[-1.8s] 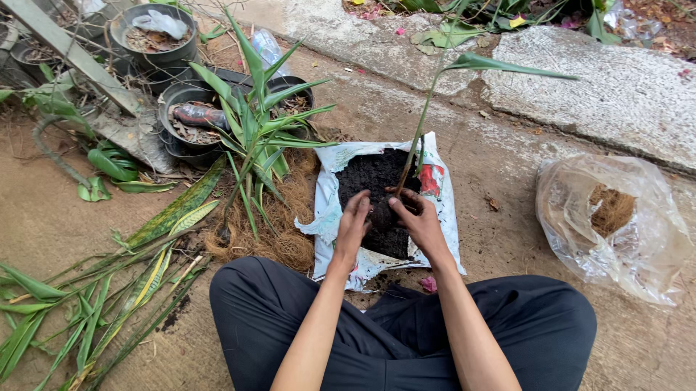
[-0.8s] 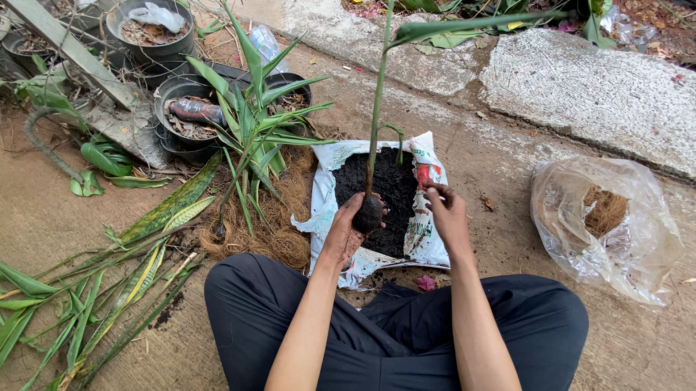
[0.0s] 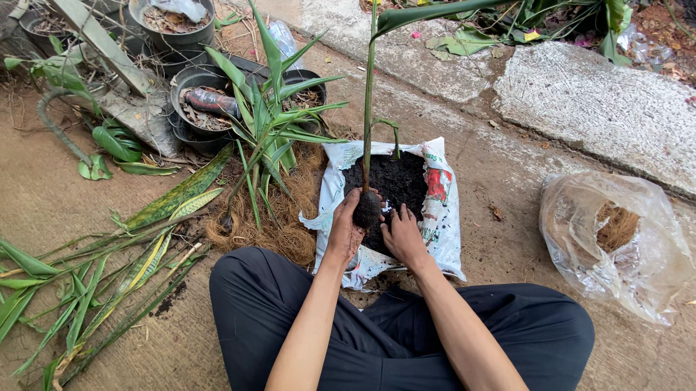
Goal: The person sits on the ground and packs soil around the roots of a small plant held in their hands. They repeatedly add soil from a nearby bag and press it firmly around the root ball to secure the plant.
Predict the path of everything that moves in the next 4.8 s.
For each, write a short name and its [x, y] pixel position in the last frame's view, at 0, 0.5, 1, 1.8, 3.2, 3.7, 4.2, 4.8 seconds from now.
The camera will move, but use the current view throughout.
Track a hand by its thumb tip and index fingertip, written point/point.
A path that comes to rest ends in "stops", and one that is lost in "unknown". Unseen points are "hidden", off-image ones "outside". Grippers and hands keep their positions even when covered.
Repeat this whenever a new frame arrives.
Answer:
right hand: [379, 221]/[392, 203] [379, 213]/[382, 198] [386, 221]/[396, 200] [388, 222]/[378, 207] [382, 225]/[382, 215] [413, 203]/[408, 190] [420, 207]/[414, 195] [413, 207]/[411, 196]

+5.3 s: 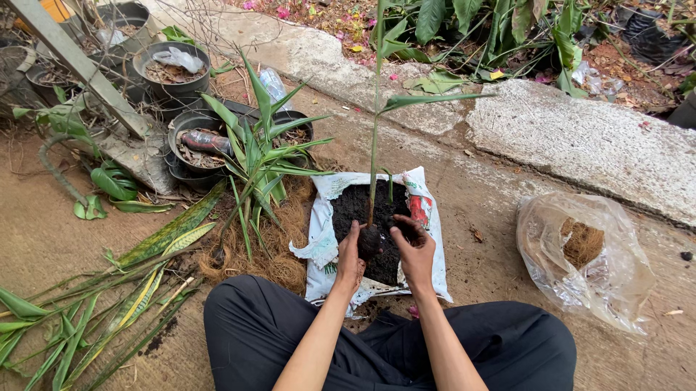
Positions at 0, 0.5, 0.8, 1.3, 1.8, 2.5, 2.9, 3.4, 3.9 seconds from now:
left hand: [354, 223]/[372, 227] [369, 229]/[375, 227] [365, 227]/[374, 226] [346, 225]/[375, 228] [353, 225]/[379, 231] [360, 228]/[385, 232] [367, 230]/[380, 231] [377, 234]/[385, 236] [373, 233]/[383, 232]
right hand: [394, 229]/[395, 218] [378, 237]/[382, 225] [377, 238]/[381, 226] [397, 228]/[391, 219] [389, 233]/[385, 223] [383, 237]/[379, 228] [393, 231]/[390, 224] [386, 236]/[383, 229] [405, 226]/[388, 229]

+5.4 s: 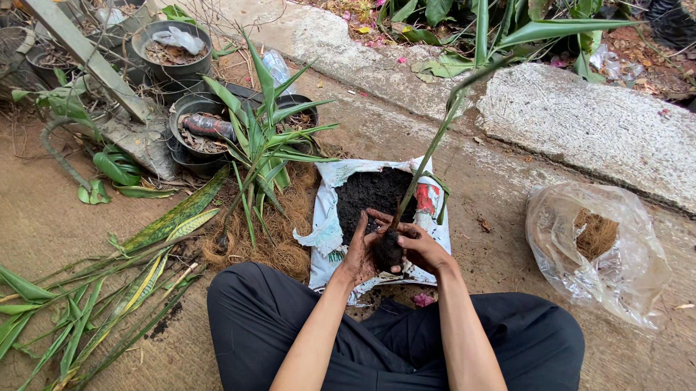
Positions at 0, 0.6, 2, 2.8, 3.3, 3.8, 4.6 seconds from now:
long-stemmed plant with soil root ball: [387, 249] [384, 245] [380, 237] [368, 227] [375, 231] [373, 229] [363, 228]
left hand: [359, 214]/[403, 231] [356, 214]/[394, 228] [353, 223]/[378, 222] [344, 216]/[362, 215] [352, 214]/[374, 218] [353, 214]/[375, 216] [340, 213]/[362, 216]
right hand: [397, 237]/[393, 224] [412, 227]/[390, 216] [383, 225]/[381, 209] [400, 234]/[395, 222] [388, 238]/[398, 229] [396, 237]/[397, 236] [394, 242]/[392, 237]

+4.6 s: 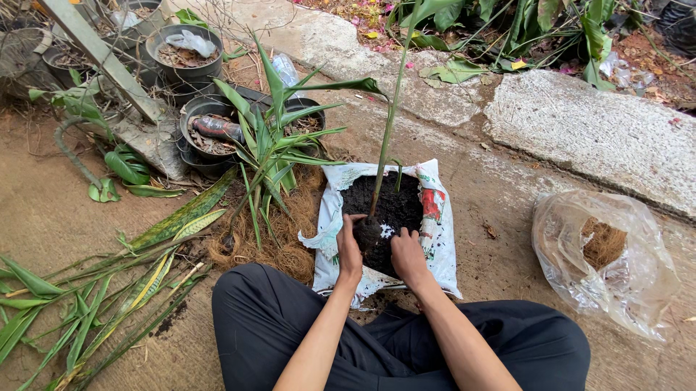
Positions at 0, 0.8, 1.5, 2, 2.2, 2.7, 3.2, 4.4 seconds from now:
right hand: [398, 246]/[396, 242] [400, 240]/[399, 242] [388, 245]/[380, 236] [381, 244]/[381, 236] [375, 255]/[376, 247] [389, 243]/[391, 232] [404, 231]/[399, 222] [377, 264]/[375, 249]

